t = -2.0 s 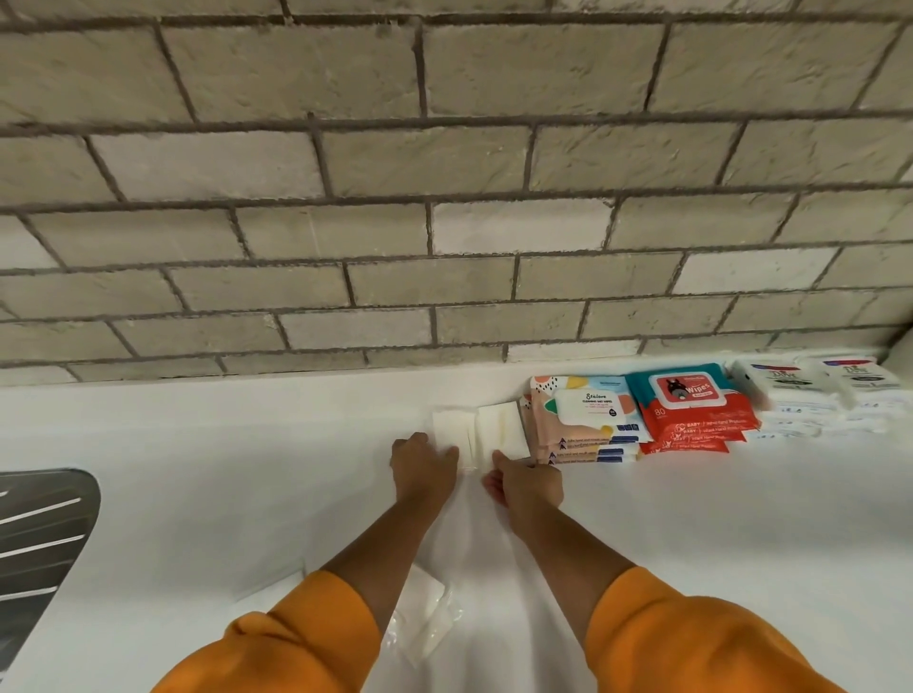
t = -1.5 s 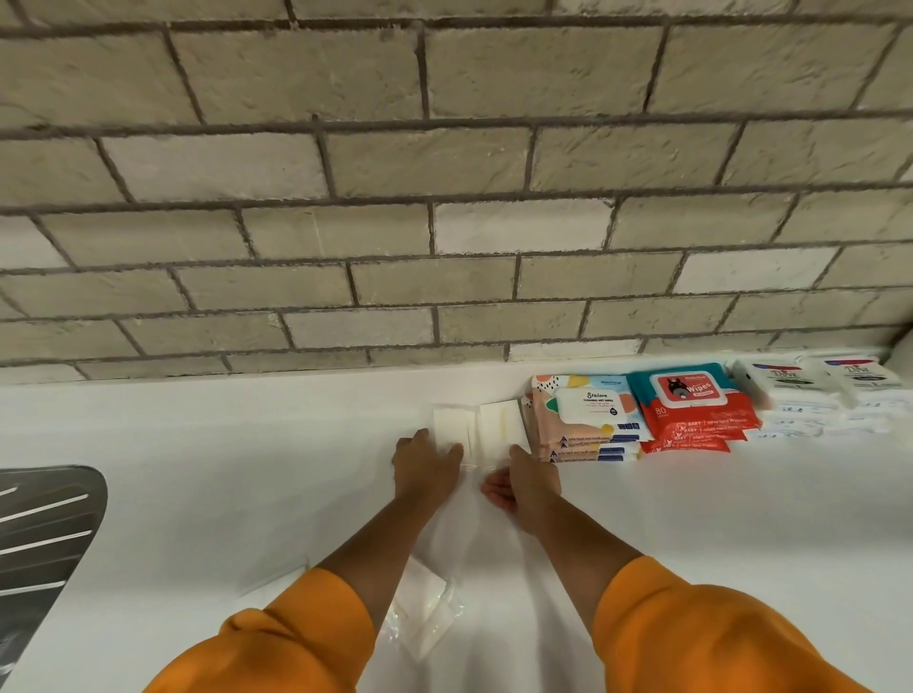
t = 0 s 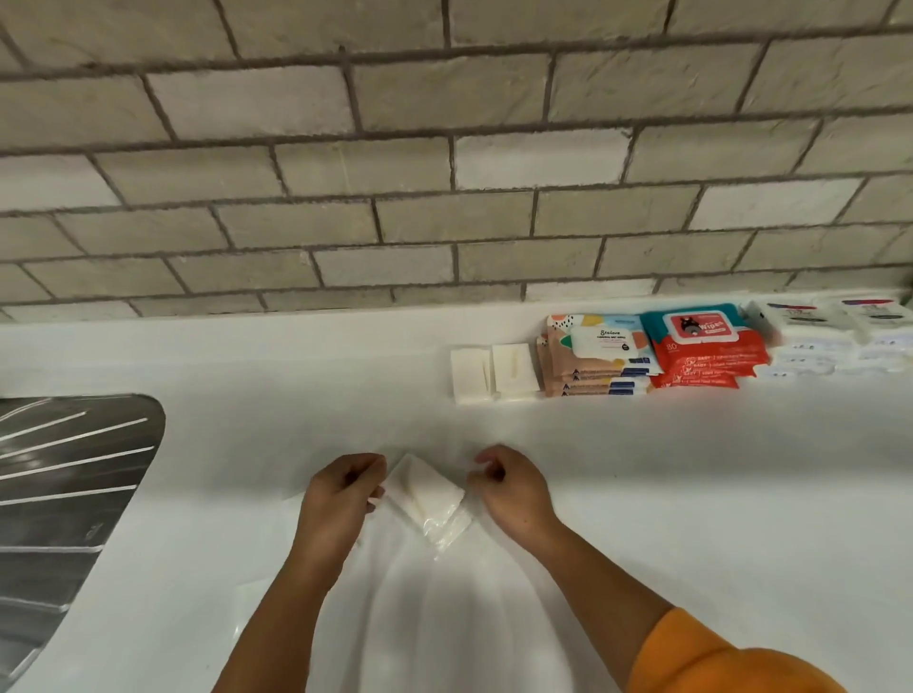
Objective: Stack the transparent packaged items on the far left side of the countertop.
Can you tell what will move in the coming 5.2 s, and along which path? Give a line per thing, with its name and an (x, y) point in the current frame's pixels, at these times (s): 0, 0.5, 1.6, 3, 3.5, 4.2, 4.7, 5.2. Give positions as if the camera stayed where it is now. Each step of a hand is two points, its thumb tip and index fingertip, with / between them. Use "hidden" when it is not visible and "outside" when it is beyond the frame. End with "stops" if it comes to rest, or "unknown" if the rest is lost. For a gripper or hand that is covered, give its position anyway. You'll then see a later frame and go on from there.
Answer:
clear-wrapped white napkin packet: (253, 607) (274, 632) (335, 540) (468, 363) (469, 372) (469, 372) (469, 372) hidden
clear-wrapped white napkin packet: (425, 493) (433, 499) (445, 496) (514, 358) (516, 366) (516, 366) (516, 366) hidden
clear-wrapped white napkin packet: (316, 512) (316, 512) (316, 512) (316, 512) (316, 512) (322, 516) (386, 483) (455, 364)
clear-wrapped white napkin packet: (445, 526) (445, 526) (445, 526) (445, 526) (445, 526) (456, 518) (490, 473) (511, 361)
left hand: (375, 471)/(381, 468) (284, 604)/(236, 589) (341, 565)/(344, 542) (469, 371)/(439, 364) (411, 478)/(411, 489) (343, 536)/(292, 542) (386, 499)/(391, 503) (460, 368)/(442, 363)
right hand: (469, 480)/(469, 466) (439, 541)/(443, 510) (453, 533)/(466, 495) (503, 378)/(510, 362) (486, 481)/(488, 479) (458, 544)/(482, 525) (515, 489)/(517, 479) (524, 366)/(524, 345)

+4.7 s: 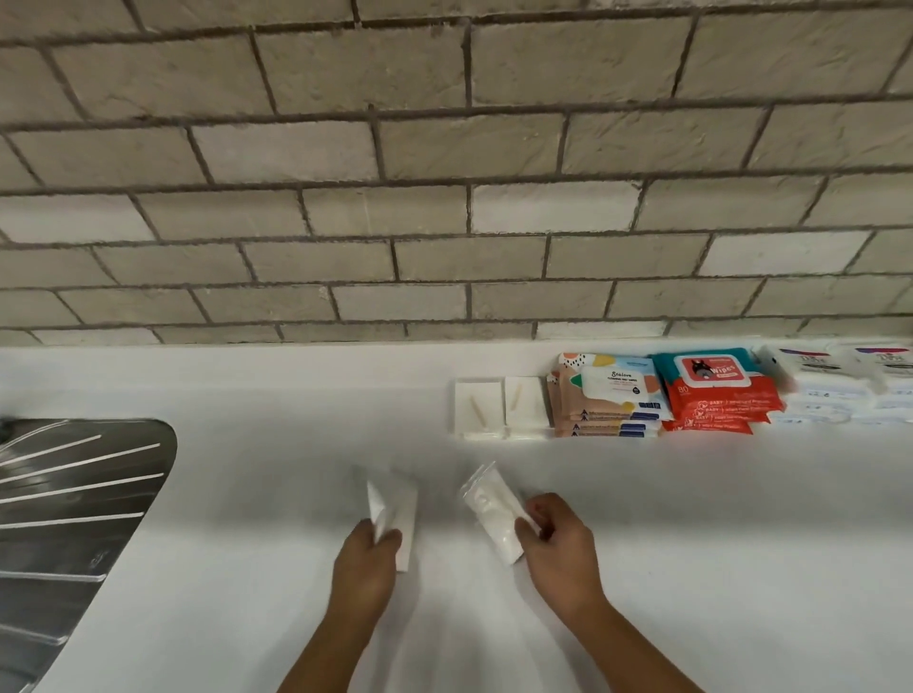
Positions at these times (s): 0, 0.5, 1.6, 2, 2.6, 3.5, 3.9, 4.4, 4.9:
clear-wrapped white napkin packet: (392, 517) (466, 393) (475, 393) (461, 406) (354, 404) (277, 405) (279, 406) (275, 407) (267, 409)
clear-wrapped white napkin packet: (498, 512) (522, 398) (517, 398) (511, 402) (445, 407) (335, 404) (332, 403) (326, 404) (319, 407)
left hand: (393, 535)/(398, 540) (471, 403)/(453, 397) (498, 418)/(480, 415) (470, 415)/(457, 413) (363, 410)/(339, 400) (279, 407)/(252, 402) (278, 408)/(252, 405) (274, 404)/(245, 405) (255, 419)/(231, 411)
right hand: (523, 530)/(526, 520) (535, 403)/(535, 382) (527, 453)/(526, 401) (506, 436)/(510, 408) (438, 415)/(439, 398) (312, 416)/(322, 401) (300, 422)/(310, 398) (296, 419)/(306, 405) (315, 425)/(326, 399)

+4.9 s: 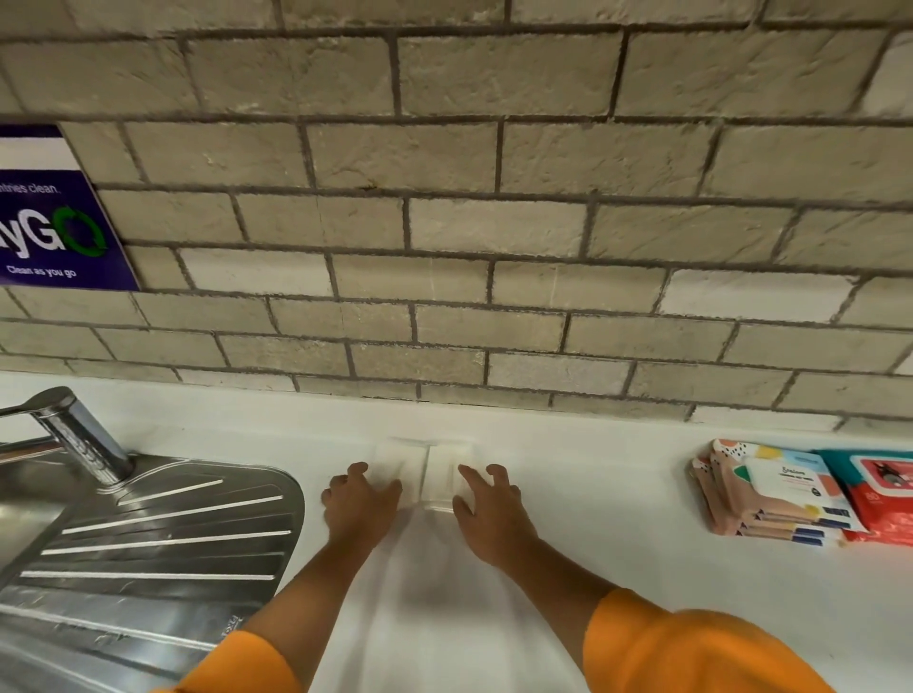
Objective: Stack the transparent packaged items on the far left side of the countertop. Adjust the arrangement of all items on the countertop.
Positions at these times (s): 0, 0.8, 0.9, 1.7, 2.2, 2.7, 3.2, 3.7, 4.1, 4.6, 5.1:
stack of pastel patterned wipe packs: (776, 492) (776, 492) (776, 492) (768, 486) (690, 477) (599, 469) (572, 470) stops
left hand: (394, 484)/(365, 471) (677, 557)/(659, 558) (722, 550)/(708, 561) (752, 510)/(738, 524) (654, 499)/(657, 513) (557, 490)/(568, 505) (533, 490)/(538, 498) (589, 529)/(578, 526) (733, 555)/(741, 562) (842, 520)/(837, 532) (819, 507)/(814, 515)
right hand: (461, 498)/(465, 468) (762, 538)/(759, 543) (810, 538)/(792, 551) (796, 487)/(783, 507) (704, 490)/(700, 506) (609, 479)/(604, 493) (582, 476)/(577, 489) (620, 500)/(607, 510) (832, 515)/(825, 552) outside outside

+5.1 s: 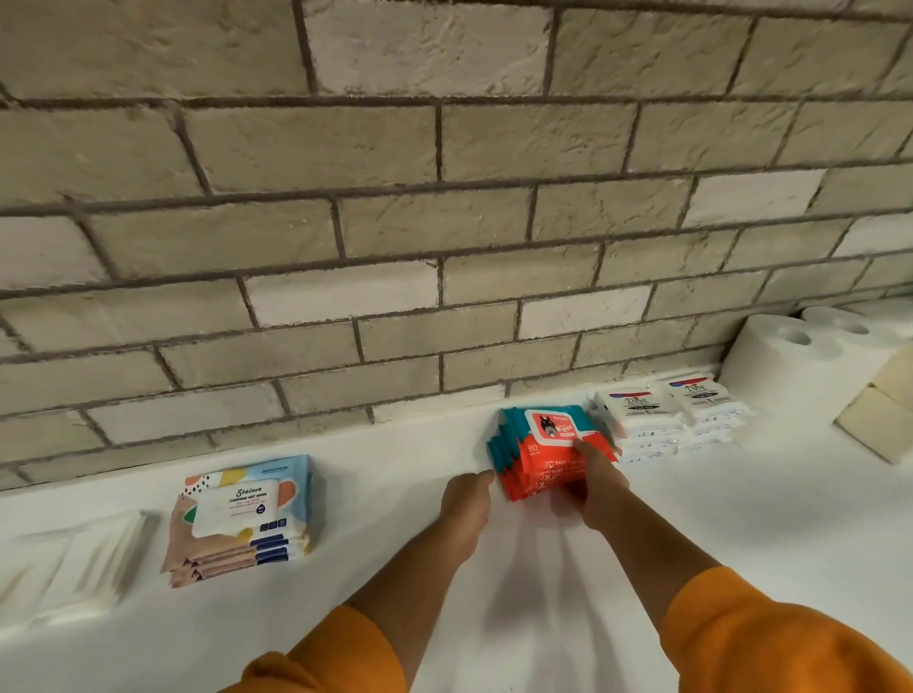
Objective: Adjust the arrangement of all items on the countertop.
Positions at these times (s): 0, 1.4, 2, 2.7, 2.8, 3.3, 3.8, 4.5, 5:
stack of red and teal wipe packs: (549, 447) (417, 471) (413, 470) stops
left hand: (487, 476)/(490, 484) (397, 483)/(384, 473) (395, 475)/(377, 468) (380, 488)/(350, 489) (383, 494)/(352, 494) (393, 601)/(371, 581) (425, 652)/(398, 615) (572, 549)/(539, 534) (673, 407)/(675, 439)
right hand: (566, 441)/(575, 456) (438, 467)/(449, 467) (437, 464)/(434, 470) (447, 459)/(470, 462) (450, 460)/(475, 463) (485, 539)/(506, 526) (506, 587)/(519, 575) (661, 494)/(657, 506) (723, 395)/(706, 414)

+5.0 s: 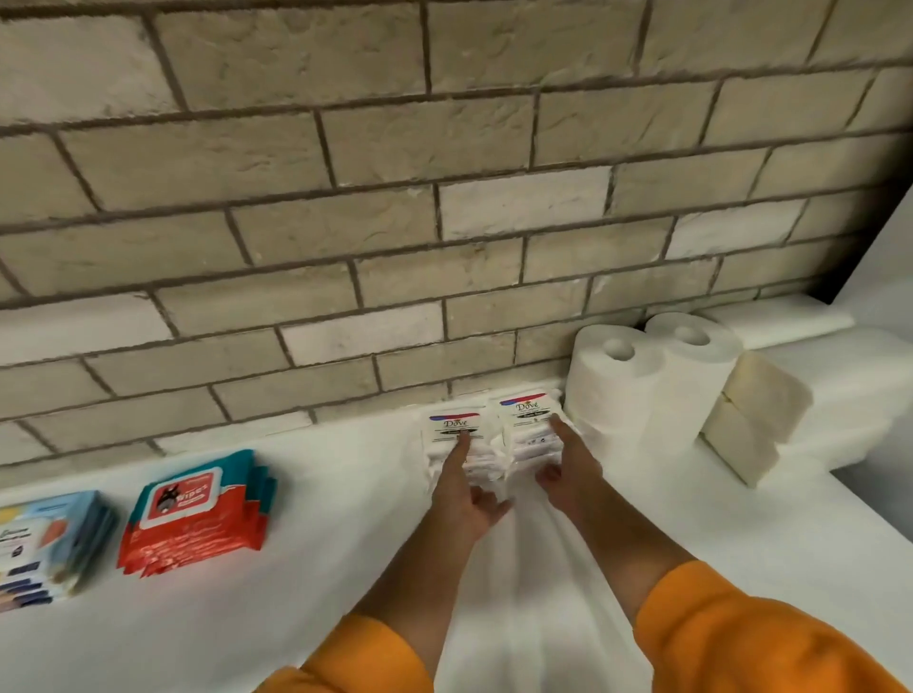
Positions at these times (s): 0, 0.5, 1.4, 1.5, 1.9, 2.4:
stack of white Dove wipe packs: (459, 442) (429, 448) (335, 471) stops
stack of white Dove wipe packs: (531, 427) (502, 432) (415, 452) stops
left hand: (477, 432)/(494, 464) (437, 432)/(435, 450) (313, 478)/(358, 496) (344, 507)/(376, 519) (573, 506)/(548, 491) (626, 446)/(559, 403)
right hand: (539, 417)/(538, 435) (501, 423)/(510, 442) (457, 437)/(422, 465) (482, 458)/(456, 493) (658, 466)/(679, 467) (640, 428)/(672, 409)

